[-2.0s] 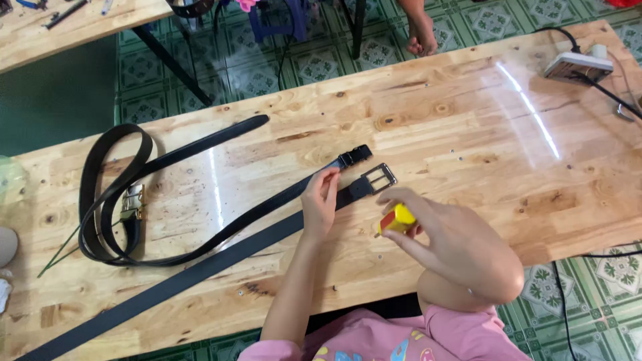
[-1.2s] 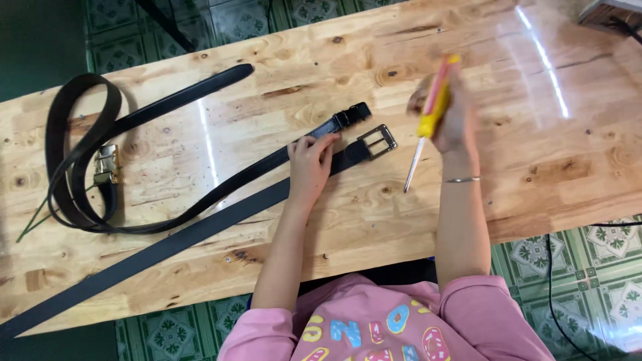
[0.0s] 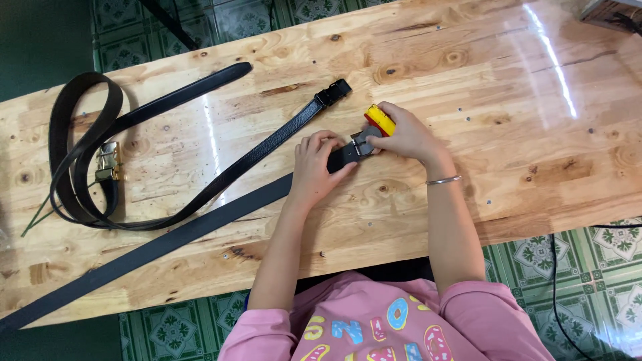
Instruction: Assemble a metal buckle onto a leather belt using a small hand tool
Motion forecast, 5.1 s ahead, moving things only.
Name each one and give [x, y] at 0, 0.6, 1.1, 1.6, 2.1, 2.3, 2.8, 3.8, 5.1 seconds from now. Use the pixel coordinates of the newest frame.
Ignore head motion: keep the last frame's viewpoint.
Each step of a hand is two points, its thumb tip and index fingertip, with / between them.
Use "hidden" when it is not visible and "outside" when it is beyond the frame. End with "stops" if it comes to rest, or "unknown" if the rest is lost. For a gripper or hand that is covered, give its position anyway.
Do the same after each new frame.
yellow and red screwdriver: [382, 122] [404, 122] [395, 131] [389, 134] stops
metal pin buckle with leather tab: [363, 143] [376, 135] [364, 136] stops
left hand: [356, 164]/[341, 147] [354, 161]/[349, 157] [348, 149]/[346, 146] [343, 146]/[342, 138] [344, 144]/[343, 139] [344, 144]/[343, 138] [339, 141]/[339, 137] [342, 147]/[347, 137] [344, 144]/[342, 132]
right hand: [373, 137]/[371, 116] [382, 126]/[381, 106] [366, 126]/[369, 107] [363, 132]/[363, 116] stops

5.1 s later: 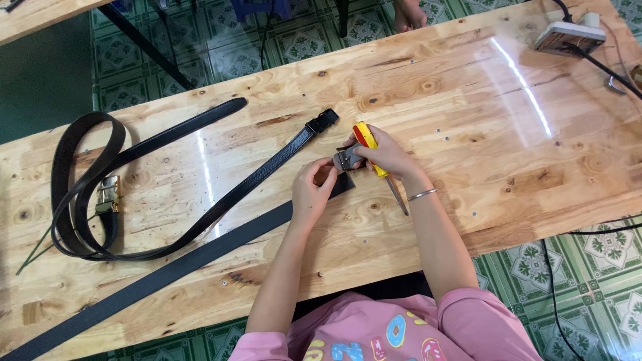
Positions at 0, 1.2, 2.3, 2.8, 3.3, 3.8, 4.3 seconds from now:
yellow and red screwdriver: [374, 155] [381, 154] [367, 168] [376, 163] stops
metal pin buckle with leather tab: [348, 158] [353, 154] [334, 167] stops
left hand: [335, 166]/[332, 156] [330, 170]/[329, 167] [333, 168]/[328, 151] [329, 168]/[324, 153] [319, 169]/[325, 151] [328, 177]/[325, 150] [331, 178]/[327, 150]
right hand: [354, 152]/[350, 138] [362, 146]/[361, 132] [340, 167]/[337, 145] [348, 161]/[350, 144] [346, 158]/[348, 147] [342, 155]/[347, 148] [344, 163]/[350, 150]

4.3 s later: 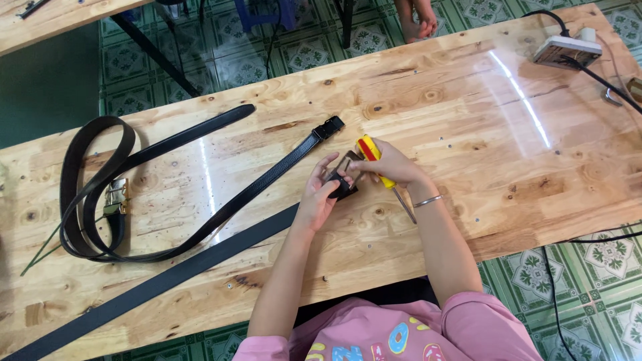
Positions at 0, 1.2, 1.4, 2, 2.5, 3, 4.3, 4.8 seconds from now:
yellow and red screwdriver: [380, 171] [381, 164] [380, 166] [381, 166] [379, 165] [375, 167] [376, 167] [383, 149]
metal pin buckle with leather tab: [344, 170] [347, 163] [347, 162] [346, 161] [345, 161] [336, 160] [347, 160] [356, 142]
left hand: [339, 182]/[335, 155] [340, 175]/[334, 158] [338, 174]/[334, 161] [338, 173]/[332, 163] [338, 171]/[331, 162] [332, 167]/[324, 159] [340, 171]/[334, 164] [335, 161]/[333, 154]
right hand: [352, 167]/[357, 155] [355, 156]/[363, 143] [355, 157]/[361, 144] [356, 154]/[362, 142] [355, 155]/[361, 139] [351, 161]/[356, 141] [352, 149]/[362, 138] [362, 134]/[375, 124]

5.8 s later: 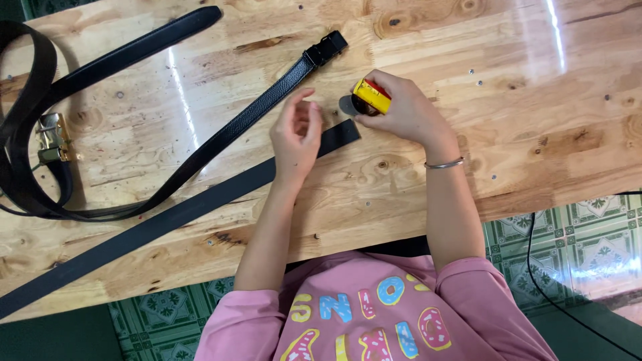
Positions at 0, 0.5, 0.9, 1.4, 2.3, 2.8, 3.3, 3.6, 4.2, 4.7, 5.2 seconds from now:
yellow and red screwdriver: [374, 97] [380, 92] [372, 97] [369, 103] [378, 94] [388, 88] [370, 96] stops
metal pin buckle with leather tab: [355, 104] [360, 106] [355, 109] [356, 119] [362, 114] [366, 108] [352, 115] stops
left hand: [314, 107]/[314, 90] [333, 121]/[329, 105] [331, 115]/[330, 110] [335, 118]/[337, 112] [341, 116]/[341, 107] [331, 110]/[335, 107] [344, 115]/[342, 107] [341, 116]/[338, 106] [336, 117]/[338, 107] [344, 118]/[338, 105] [343, 118]/[337, 103]
right hand: [360, 124]/[362, 93] [365, 111]/[374, 91] [359, 113]/[369, 96] [362, 119]/[362, 104] [365, 105]/[370, 93] [364, 101]/[368, 79] [351, 108]/[355, 88] stops

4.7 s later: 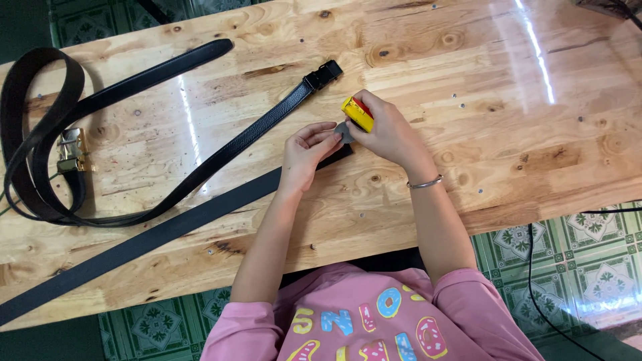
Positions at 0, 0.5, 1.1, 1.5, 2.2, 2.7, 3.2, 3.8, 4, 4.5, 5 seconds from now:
metal pin buckle with leather tab: [346, 131] [345, 131] [346, 130] [345, 129] [345, 129] [354, 135] [356, 136] [359, 139] [360, 142] [363, 141] [364, 147]
left hand: [340, 135]/[334, 124] [339, 135]/[333, 122] [342, 135]/[340, 126] [343, 136]/[339, 126] [341, 134]/[337, 125] [343, 138]/[331, 122] [352, 141]/[342, 132] [359, 147]/[339, 131] [359, 148]/[340, 130] [360, 154]/[340, 141] [360, 156]/[342, 141]
right hand: [347, 125]/[350, 107] [347, 125]/[351, 107] [347, 126]/[349, 104] [347, 127]/[348, 105] [345, 130]/[349, 110] [352, 136]/[351, 119] [353, 135]/[354, 119] [351, 136]/[353, 118] [352, 136]/[348, 120] [350, 139]/[349, 124] [349, 150]/[349, 131]

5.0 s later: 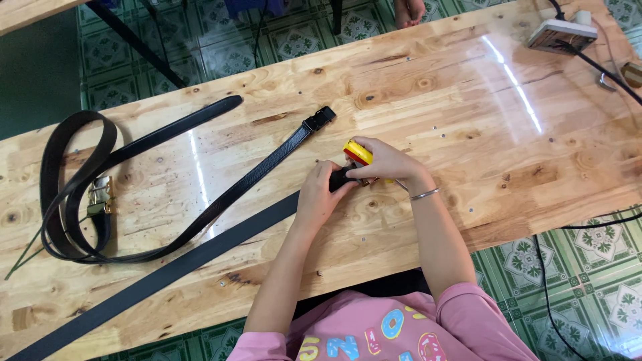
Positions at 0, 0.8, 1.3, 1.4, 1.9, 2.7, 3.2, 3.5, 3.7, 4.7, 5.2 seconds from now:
yellow and red screwdriver: [360, 154] [357, 152] [378, 139] [368, 136] [378, 157] [359, 153] [379, 146] [383, 137] [382, 134] [373, 139] [365, 148]
metal pin buckle with leather tab: [359, 175] [351, 167] [369, 179] [368, 180] [368, 180] [368, 182] [369, 177] [366, 166] [361, 160] [360, 160] [354, 164]
left hand: [356, 183]/[339, 172] [339, 174]/[335, 154] [343, 178]/[344, 170] [344, 178]/[348, 169] [342, 176]/[347, 166] [344, 174]/[347, 157] [343, 175]/[348, 159] [344, 178]/[346, 160] [346, 179]/[346, 163] [346, 174]/[347, 165] [345, 174]/[337, 168]
right hand: [345, 178]/[345, 162] [345, 173]/[344, 152] [353, 134]/[359, 133] [352, 145]/[357, 133] [362, 179]/[359, 162] [346, 173]/[348, 156] [362, 174]/[366, 156] [365, 157]/[374, 141] [366, 149]/[374, 135] [354, 159]/[364, 138] [346, 172]/[352, 152]

